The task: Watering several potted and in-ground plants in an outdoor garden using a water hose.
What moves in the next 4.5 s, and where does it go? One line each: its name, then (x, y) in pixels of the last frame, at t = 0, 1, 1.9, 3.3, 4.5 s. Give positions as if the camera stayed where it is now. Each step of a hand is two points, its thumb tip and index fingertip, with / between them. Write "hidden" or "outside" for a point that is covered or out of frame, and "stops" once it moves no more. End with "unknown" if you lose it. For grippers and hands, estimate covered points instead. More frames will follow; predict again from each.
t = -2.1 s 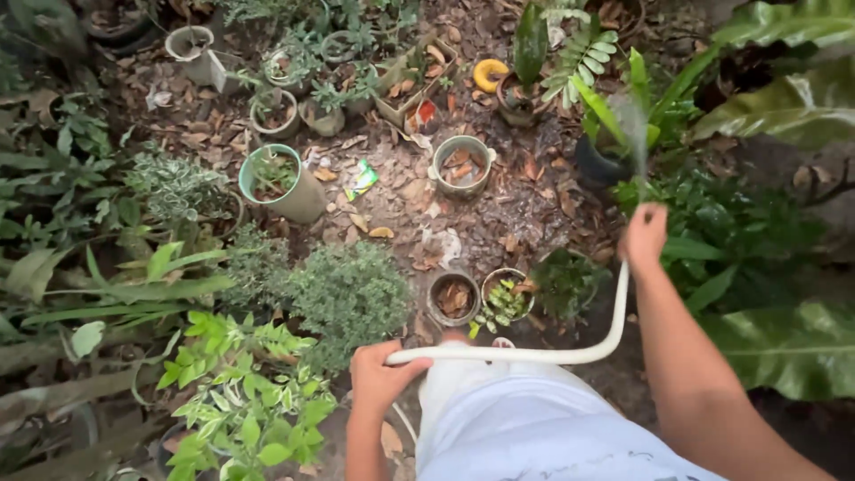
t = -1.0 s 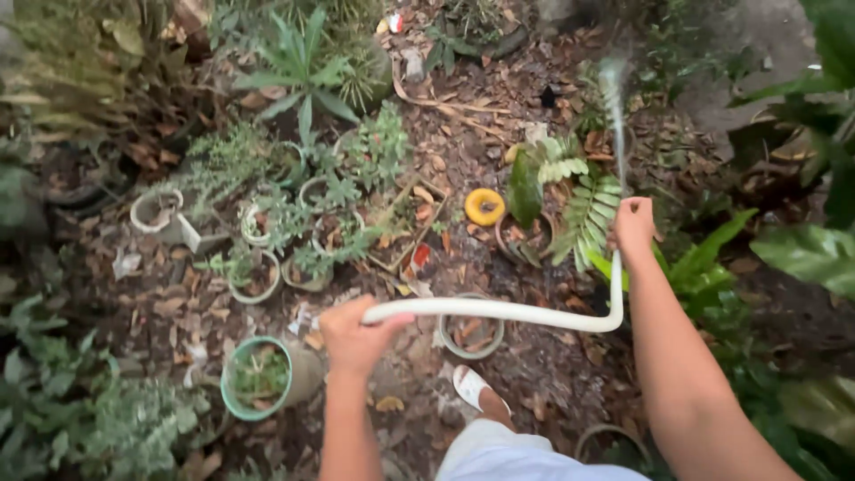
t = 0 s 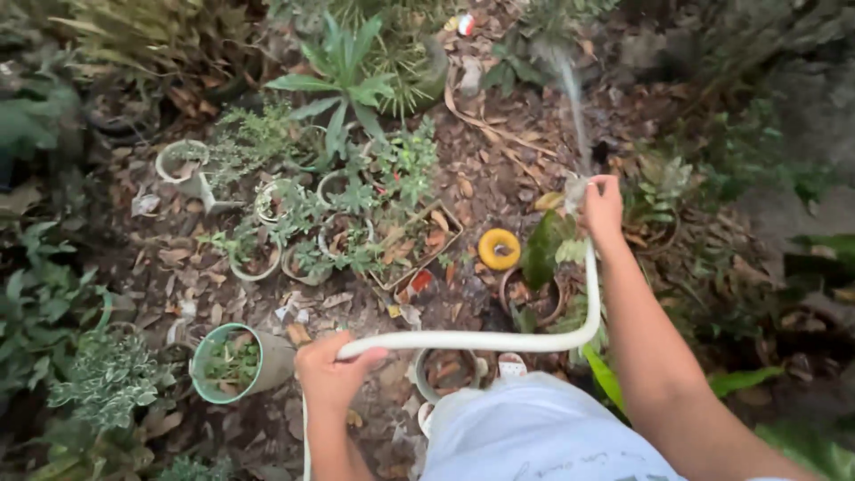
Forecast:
white garden hose: (534, 343) (506, 351) (505, 376) (522, 421) (495, 405)
left hand: (384, 345)/(352, 357) (356, 352)/(323, 364) (324, 375)/(299, 380) (336, 388)/(312, 389) (342, 384)/(317, 390)
right hand: (590, 184)/(592, 181) (573, 199)/(576, 198) (604, 134)/(610, 120) (656, 195)/(657, 186) (566, 255)/(568, 250)

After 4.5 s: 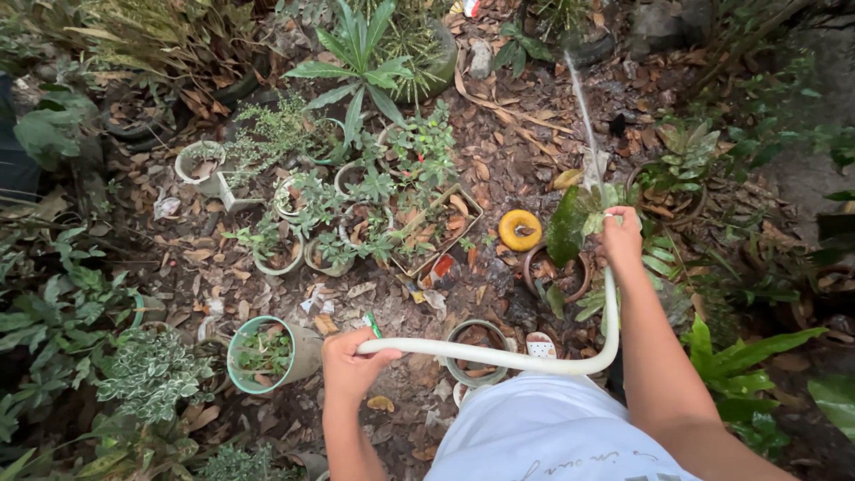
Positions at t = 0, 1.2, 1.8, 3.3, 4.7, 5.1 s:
white garden hose: (550, 366) (551, 363) (561, 362) (573, 361) (604, 370) (610, 373)
left hand: (401, 350)/(376, 357) (398, 351)/(374, 356) (406, 346)/(381, 353) (415, 335)/(388, 342) (442, 325)/(418, 332) (449, 329)/(421, 335)
right hand: (607, 218)/(609, 213) (615, 203)/(617, 198) (632, 208)/(634, 205) (697, 212)/(702, 211) (753, 242)/(760, 239) (769, 237)/(777, 235)

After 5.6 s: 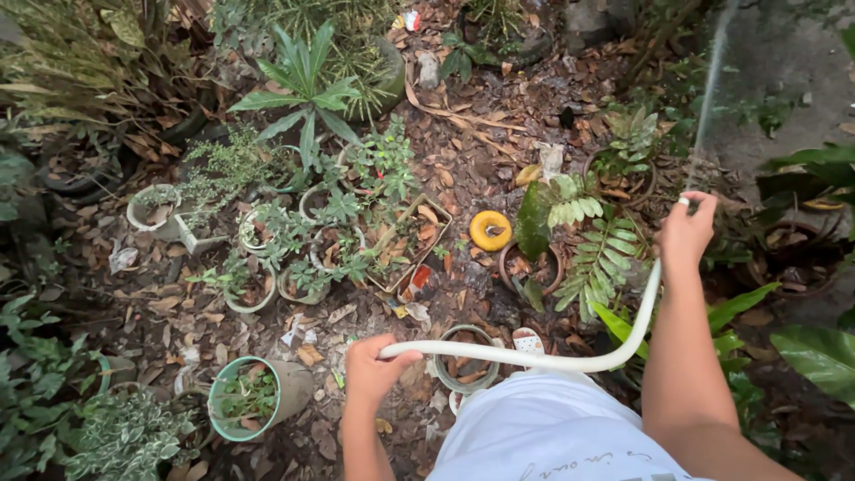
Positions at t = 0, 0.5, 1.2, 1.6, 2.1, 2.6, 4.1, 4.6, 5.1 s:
white garden hose: (581, 365) (580, 356) (565, 343) (562, 342) (569, 344) (573, 320) (555, 342) (555, 349) (562, 360)
left hand: (421, 354)/(393, 365) (410, 357)/(380, 369) (403, 359)/(375, 374) (400, 362)/(373, 378) (409, 370)/(383, 381) (408, 374)/(380, 389) (400, 377)/(374, 389) (400, 373)/(376, 386) (406, 369)/(384, 381)
right hand: (685, 199)/(690, 195) (685, 173)/(691, 170) (639, 158)/(642, 153) (620, 153)/(622, 146) (618, 134)/(621, 127) (607, 87)/(611, 77) (585, 148)/(585, 143) (597, 166)/(598, 159) (618, 182)/(618, 177)

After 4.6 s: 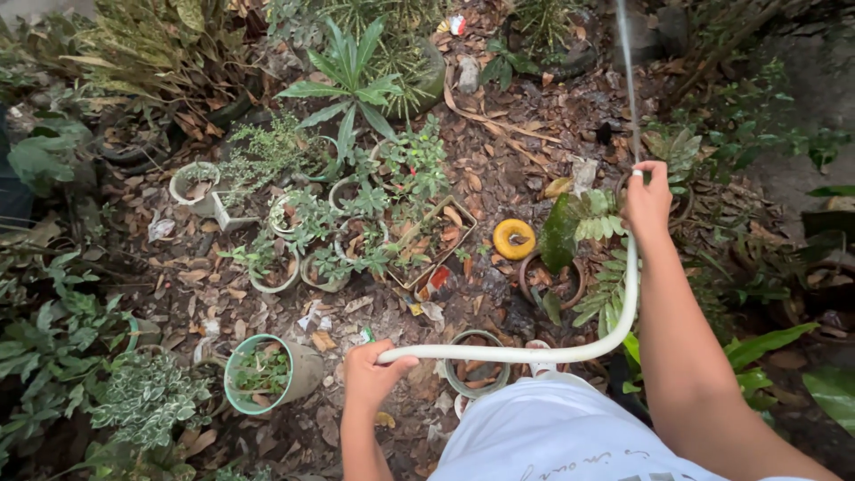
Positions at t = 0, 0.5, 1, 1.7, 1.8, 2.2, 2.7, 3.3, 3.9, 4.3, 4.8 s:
white garden hose: (574, 354) (581, 366) (582, 378) (582, 388) (585, 389) (594, 394) (583, 382) (567, 359) (544, 345) (530, 341) (526, 365)
left hand: (417, 359)/(392, 369) (423, 356)/(400, 365) (425, 354)/(397, 364) (428, 350)/(405, 357) (429, 350)/(404, 356) (441, 348)/(412, 354) (427, 357)/(400, 363) (410, 395)/(380, 403) (413, 419)/(379, 441) (409, 434)/(372, 460) (397, 465)/outside
right hand: (636, 177)/(638, 170) (656, 196)/(657, 191) (669, 214)/(671, 209) (687, 245)/(691, 240) (691, 250)/(694, 245) (705, 265)/(709, 263) (668, 229)/(670, 227) (592, 152)/(593, 145) (548, 123)/(544, 119) (511, 113)/(512, 127) (471, 142)/(471, 137)

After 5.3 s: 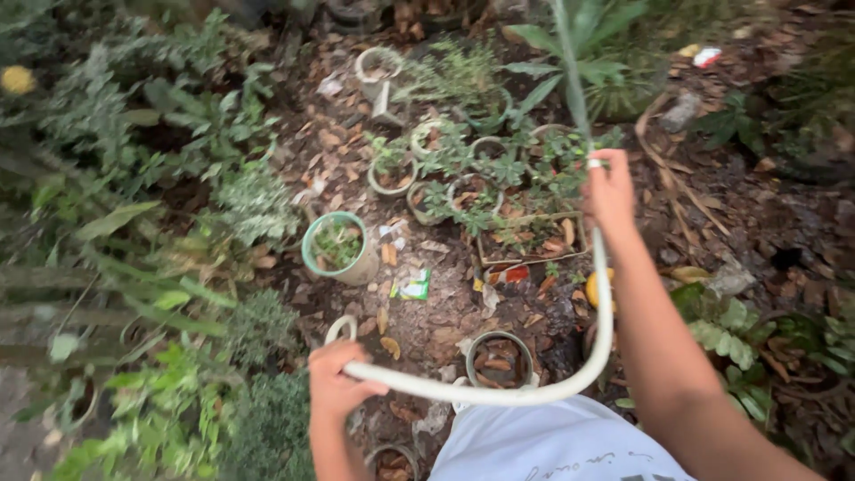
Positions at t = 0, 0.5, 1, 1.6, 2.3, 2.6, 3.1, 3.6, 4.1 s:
white garden hose: (534, 395) (580, 394) (716, 386) outside (747, 363) (725, 378) (731, 294) outside outside
left hand: (394, 391)/(361, 373) (436, 347)/(409, 336) (533, 315)/(504, 312) (655, 276)/(610, 284) (602, 292)/(570, 290) (547, 303)/(540, 285) (549, 233)/(528, 226) (699, 39)/(677, 38) (710, 44)/(689, 51)
right hand: (591, 162)/(591, 160) (755, 214)/(761, 206) outside outside outside outside outside outside outside

